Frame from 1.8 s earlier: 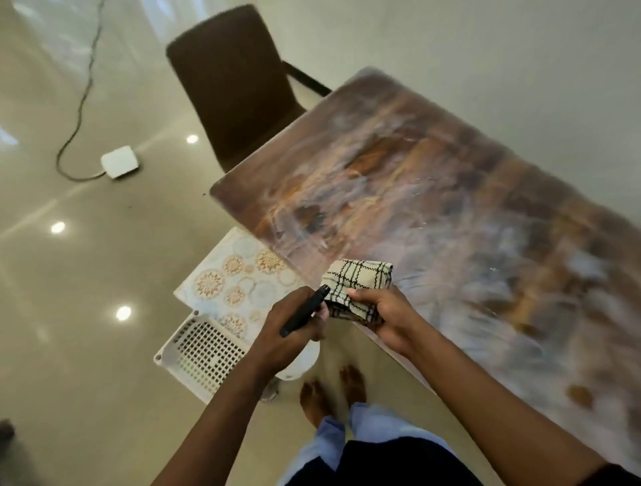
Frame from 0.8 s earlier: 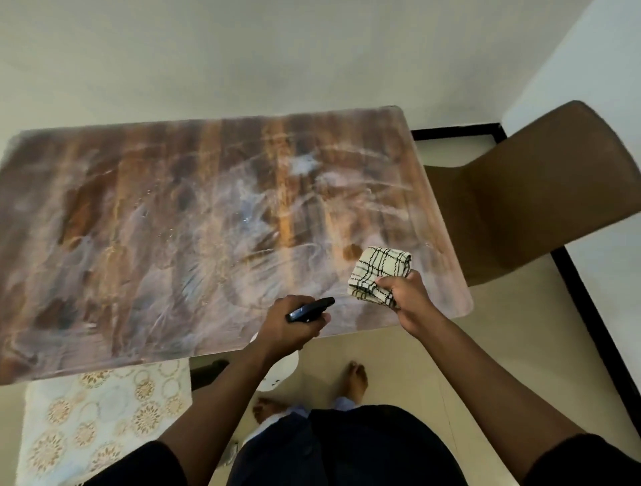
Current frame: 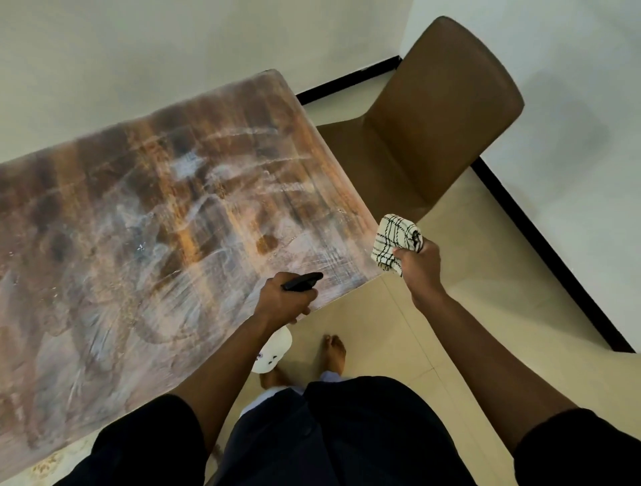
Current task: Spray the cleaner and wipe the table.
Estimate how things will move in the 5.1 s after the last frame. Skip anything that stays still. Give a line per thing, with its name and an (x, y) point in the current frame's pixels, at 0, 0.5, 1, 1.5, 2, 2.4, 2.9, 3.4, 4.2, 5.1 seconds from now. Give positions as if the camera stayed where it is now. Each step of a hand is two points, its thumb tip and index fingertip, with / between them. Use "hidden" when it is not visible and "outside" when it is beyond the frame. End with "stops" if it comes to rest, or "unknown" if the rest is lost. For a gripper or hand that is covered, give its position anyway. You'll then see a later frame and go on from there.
white spray bottle with black trigger: (275, 343) (268, 344) (236, 381) (212, 416) (225, 408) (245, 401) (248, 387) (254, 379) (208, 404) (158, 418)
folded checkered cloth: (396, 240) (400, 244) (360, 244) (323, 251) (350, 232) (327, 268) (338, 265) (353, 269) (314, 259) (300, 262)
left hand: (312, 290)/(311, 284) (302, 286)/(298, 275) (260, 316)/(256, 311) (225, 346)/(224, 355) (243, 339)/(241, 332) (264, 335)/(262, 331) (272, 325)/(271, 323) (280, 320)/(280, 317) (228, 335)/(228, 332) (180, 354)/(189, 343)
right hand: (394, 254)/(395, 239) (399, 256)/(401, 239) (364, 256)/(363, 242) (329, 261)/(324, 250) (358, 252)/(356, 218) (314, 295)/(313, 253) (323, 290)/(319, 258) (335, 297)/(337, 260) (288, 272)/(299, 240) (274, 272)/(293, 241)

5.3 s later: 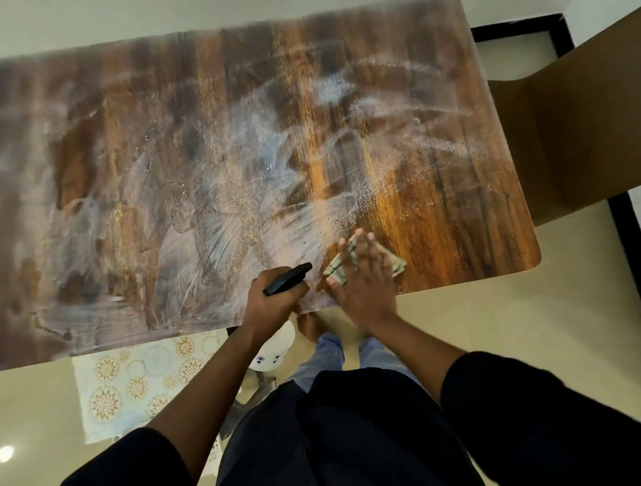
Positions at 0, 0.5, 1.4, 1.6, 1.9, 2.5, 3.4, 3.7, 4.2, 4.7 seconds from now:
white spray bottle with black trigger: (276, 340) (274, 345) (232, 384) (235, 384) (238, 385) (208, 397) (235, 367) (242, 357) (323, 308) (366, 271)
folded checkered cloth: (364, 261) (414, 274) (278, 292) (321, 273) (382, 236) (235, 296) (299, 289) (293, 267) (475, 200) (405, 220)
left hand: (304, 286)/(304, 289) (307, 289)/(305, 290) (241, 319)/(243, 325) (248, 323)/(249, 330) (250, 325)/(251, 332) (200, 334)/(204, 343) (233, 300)/(237, 303) (260, 289)/(259, 294) (356, 249)/(351, 254) (394, 215)/(387, 216)
right hand: (331, 277)/(349, 239) (392, 293)/(397, 260) (263, 326)/(253, 292) (305, 297)/(299, 261) (361, 249)/(369, 218) (227, 334)/(203, 300) (293, 320)/(272, 289) (284, 294)/(269, 260) (449, 206)/(467, 180) (390, 247)/(382, 214)

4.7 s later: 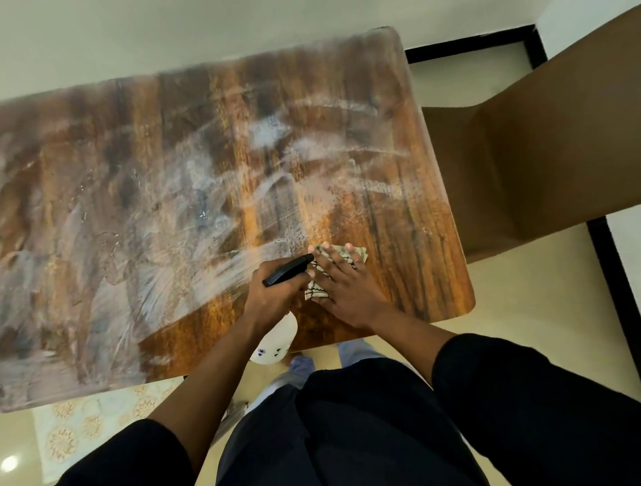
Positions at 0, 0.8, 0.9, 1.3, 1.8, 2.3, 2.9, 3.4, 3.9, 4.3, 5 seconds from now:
white spray bottle with black trigger: (277, 333) (308, 305) (312, 302) (319, 294) (326, 287) (326, 286) (329, 278) (332, 274) (342, 243) (340, 216) (302, 206)
folded checkered cloth: (335, 269) (373, 262) (377, 257) (409, 163) (411, 212) (404, 205) (427, 176) (436, 200) (415, 111) (408, 197) (384, 114)
left hand: (308, 273)/(305, 272) (340, 248)/(342, 249) (342, 247)/(345, 244) (344, 235)/(342, 239) (352, 229)/(353, 231) (352, 229)/(351, 230) (358, 222)/(357, 226) (363, 220)/(364, 223) (363, 191)/(364, 199) (365, 161)/(370, 160) (328, 152)/(334, 139)
right hand: (318, 296)/(312, 262) (354, 291)/(347, 255) (363, 286)/(354, 250) (385, 178)/(396, 144) (379, 225)/(404, 193) (392, 231)/(395, 197) (407, 193)/(416, 166) (417, 219)/(430, 190) (396, 129)/(405, 102) (390, 220)/(397, 191) (367, 132)/(375, 109)

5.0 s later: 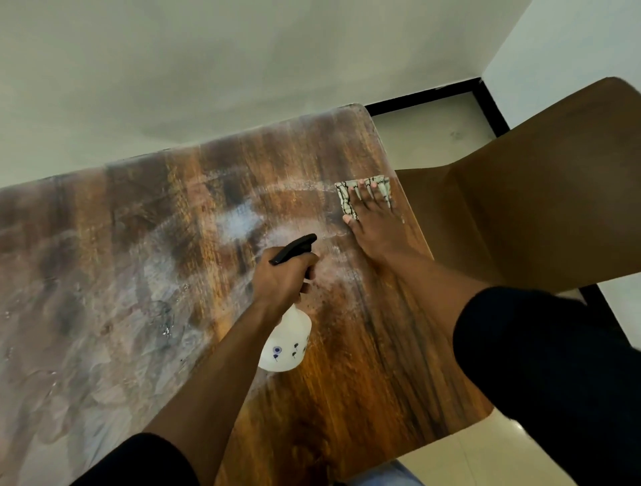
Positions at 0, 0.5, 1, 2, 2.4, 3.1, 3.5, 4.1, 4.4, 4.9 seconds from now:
white spray bottle with black trigger: (287, 329) (263, 292) (279, 249) (292, 247) (266, 243) (263, 262) (252, 278) (228, 317) (207, 323) (220, 292)
folded checkered cloth: (364, 196) (389, 283) (374, 155) (366, 132) (308, 119) (367, 115) (288, 175) (372, 181) (271, 210) (353, 149)
left hand: (311, 257)/(317, 247) (290, 230)/(292, 213) (302, 188)/(306, 169) (307, 189)/(308, 168) (276, 182)/(274, 157) (274, 198)/(272, 179) (263, 207)/(259, 184) (244, 242)/(241, 212) (227, 248)/(227, 225) (233, 217)/(224, 188)
right hand: (348, 217)/(353, 190) (374, 307)/(382, 273) (360, 171)/(366, 146) (352, 148)/(359, 123) (289, 137)/(293, 111) (350, 129)/(360, 108) (273, 197)/(275, 173) (350, 195)/(364, 171) (255, 236)/(258, 205) (337, 165)/(345, 140)

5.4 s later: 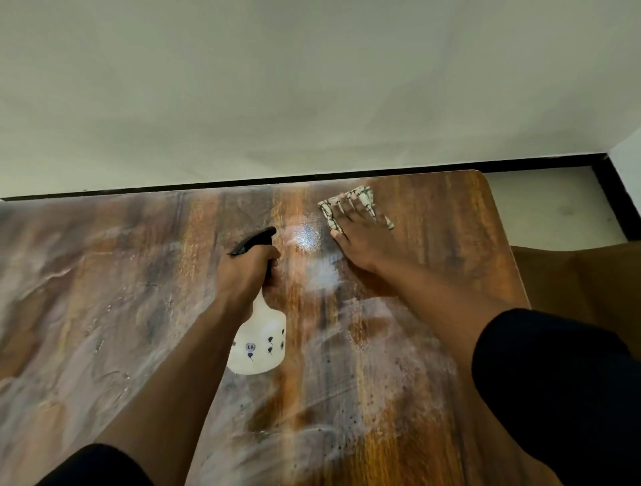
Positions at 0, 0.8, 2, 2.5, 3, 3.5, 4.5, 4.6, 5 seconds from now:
white spray bottle with black trigger: (259, 327) (195, 323) (159, 348) (180, 357) (152, 369) (140, 367) (46, 344) (49, 341) (62, 343)
folded checkered cloth: (352, 208) (284, 193) (241, 236) (393, 237) (228, 250) (313, 204) (209, 191) (250, 185) (177, 199)
left hand: (274, 255)/(276, 232) (210, 256)/(211, 248) (186, 272)/(188, 249) (213, 280)/(210, 272) (173, 288)/(171, 267) (158, 287)/(155, 265) (66, 267)/(55, 246) (70, 266)/(58, 247) (73, 272)/(84, 261)
right hand: (337, 231)/(338, 203) (265, 212)/(270, 183) (223, 257)/(232, 231) (372, 247)/(390, 225) (208, 274)/(215, 242) (295, 219)/(307, 196) (196, 205)/(205, 180) (235, 197)/(248, 176) (159, 214)/(165, 189)

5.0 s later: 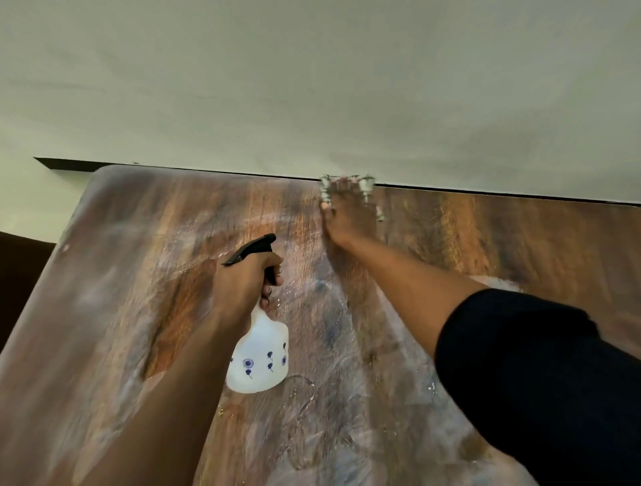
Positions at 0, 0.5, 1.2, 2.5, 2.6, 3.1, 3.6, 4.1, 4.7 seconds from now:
white spray bottle with black trigger: (261, 341) (259, 348) (235, 381) (155, 373) (154, 372) (149, 374) (105, 377) (94, 356) (86, 351)
folded checkered cloth: (349, 193) (380, 212) (334, 238) (176, 216) (197, 202) (245, 184) (130, 229) (157, 197) (174, 169)
left hand: (277, 260)/(280, 249) (278, 264)/(287, 250) (219, 294)/(226, 290) (141, 290)/(145, 298) (142, 291)/(146, 300) (120, 295)/(130, 302) (83, 294)/(87, 302) (73, 276)/(78, 281) (60, 275)/(70, 279)
right hand: (328, 207)/(333, 181) (363, 225)/(370, 200) (315, 256)/(318, 228) (167, 241)/(163, 213) (188, 226)/(188, 200) (227, 202)/(230, 176) (126, 254)/(118, 228) (132, 213)/(137, 194) (161, 185)/(164, 160)

